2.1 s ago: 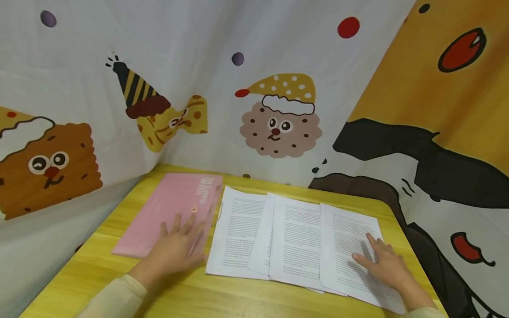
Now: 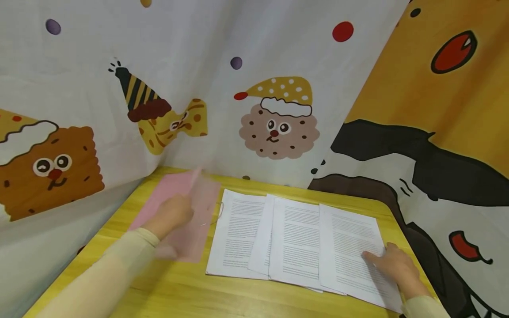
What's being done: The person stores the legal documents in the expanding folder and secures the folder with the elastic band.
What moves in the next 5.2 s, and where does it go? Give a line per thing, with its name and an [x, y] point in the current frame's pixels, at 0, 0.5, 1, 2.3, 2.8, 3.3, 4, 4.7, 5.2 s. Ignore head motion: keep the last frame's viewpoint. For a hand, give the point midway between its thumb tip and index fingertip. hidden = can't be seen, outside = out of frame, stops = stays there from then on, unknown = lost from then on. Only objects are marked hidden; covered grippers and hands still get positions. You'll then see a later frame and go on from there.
pink expanding folder: [175, 217] [178, 221] [204, 218] [219, 229] stops
stack of printed documents: [355, 254] [355, 254] [358, 254] [349, 242] [332, 237] [303, 231] [285, 233] stops
left hand: [186, 214] [173, 200] [198, 197] [218, 206] [217, 205] [216, 206] [220, 206] [221, 207] [218, 212]
right hand: [380, 253] [381, 257] [383, 256] [371, 234] [352, 230] [321, 222] [303, 222] [299, 224] [298, 224]

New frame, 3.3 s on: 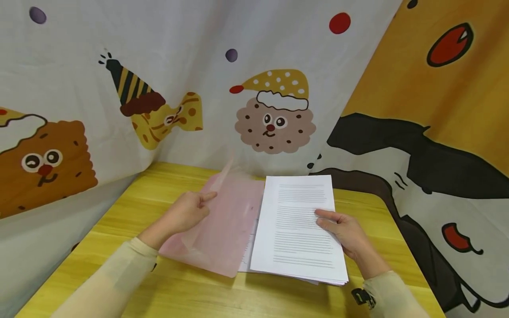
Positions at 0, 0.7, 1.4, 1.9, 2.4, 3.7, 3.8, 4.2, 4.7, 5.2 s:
pink expanding folder: [216, 223] [215, 225] [215, 226] [215, 225] [215, 221] [227, 224] [226, 224] [226, 224] [228, 227] [230, 227]
stack of printed documents: [299, 226] [282, 228] [279, 227] [278, 228] [281, 223] [245, 226] [244, 226] [239, 227] stops
left hand: [212, 202] [216, 202] [217, 202] [214, 208] [214, 199] [229, 202] [229, 202] [230, 203] [230, 204] [233, 207]
right hand: [317, 217] [299, 217] [295, 218] [294, 218] [299, 217] [265, 216] [265, 217] [270, 221] [264, 218] [334, 219]

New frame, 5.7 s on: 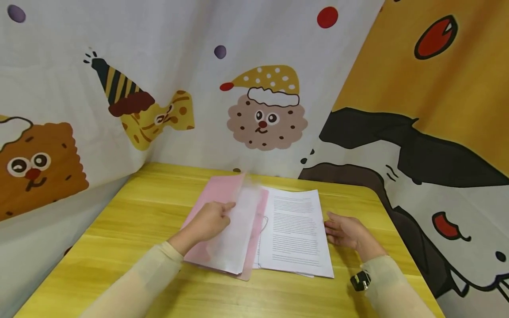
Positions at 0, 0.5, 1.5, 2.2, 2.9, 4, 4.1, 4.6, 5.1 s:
stack of printed documents: [295, 231] [294, 231] [295, 231] [296, 234] [312, 211] [301, 226] [301, 226] [296, 226] [300, 236]
left hand: [232, 211] [231, 210] [230, 210] [219, 202] stops
right hand: [329, 217] [318, 215] [316, 216] [316, 220] [334, 202] [320, 213] [321, 213] [328, 205] [324, 217]

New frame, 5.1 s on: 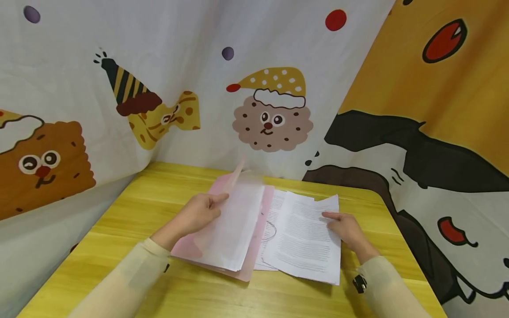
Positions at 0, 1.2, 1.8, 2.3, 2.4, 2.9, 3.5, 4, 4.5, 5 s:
stack of printed documents: [230, 225] [226, 226] [223, 229] [221, 231] [221, 232] [220, 231] [219, 232] hidden hidden hidden
stack of printed documents: [305, 238] [300, 226] [279, 230] [271, 227] [270, 227] [270, 225] [267, 225] [255, 228] [244, 229] [245, 227]
left hand: [224, 203] [224, 204] [228, 205] [229, 205] [229, 205] [229, 205] [228, 205] [231, 205] [235, 207] [236, 206]
right hand: [328, 220] [314, 203] [295, 210] [294, 209] [293, 210] [293, 210] [293, 211] [282, 213] [268, 211] [272, 219]

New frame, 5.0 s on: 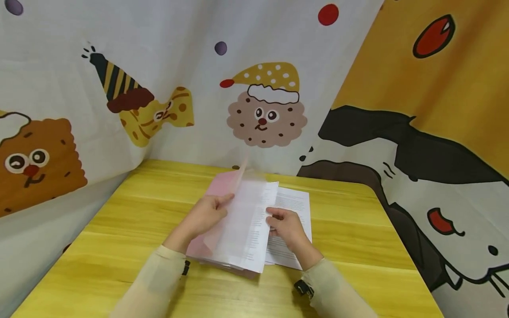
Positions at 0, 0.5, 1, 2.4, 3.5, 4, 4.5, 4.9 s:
stack of printed documents: [241, 223] [238, 222] [235, 222] [242, 228] [243, 229] [236, 225] [227, 222] [226, 221]
stack of printed documents: [289, 223] [289, 223] [289, 223] [283, 225] [280, 226] [283, 225] [322, 215] [304, 208]
left hand: [231, 203] [230, 202] [230, 203] [242, 215] [246, 219] [235, 206] [218, 199] [218, 199]
right hand: [268, 215] [259, 212] [258, 211] [300, 208] [305, 201] [305, 208] [343, 207] [326, 200]

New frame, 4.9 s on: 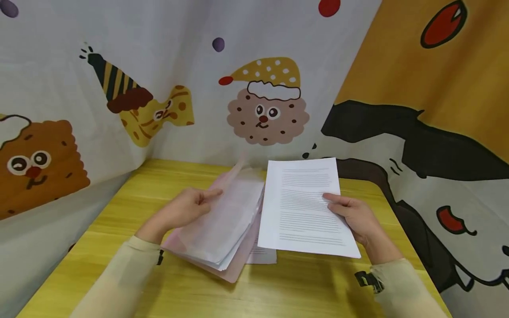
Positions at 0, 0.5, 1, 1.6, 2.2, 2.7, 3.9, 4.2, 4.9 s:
stack of printed documents: [225, 221] [223, 220] [223, 226] [220, 228] [218, 228] hidden hidden hidden hidden
stack of printed documents: [305, 208] [295, 210] [278, 225] [270, 219] [266, 219] [252, 219] [240, 222] [236, 224] [238, 226]
stack of printed documents: [263, 254] [263, 254] [263, 254] [263, 254] [263, 254] [263, 254] [263, 254] [263, 254] [247, 238]
left hand: [217, 199] [217, 199] [228, 201] [230, 201] [230, 201] [233, 202] [235, 203] [236, 207] [238, 211]
right hand: [328, 200] [318, 202] [298, 214] [292, 213] [291, 214] [276, 212] [259, 209] [286, 211] [268, 208]

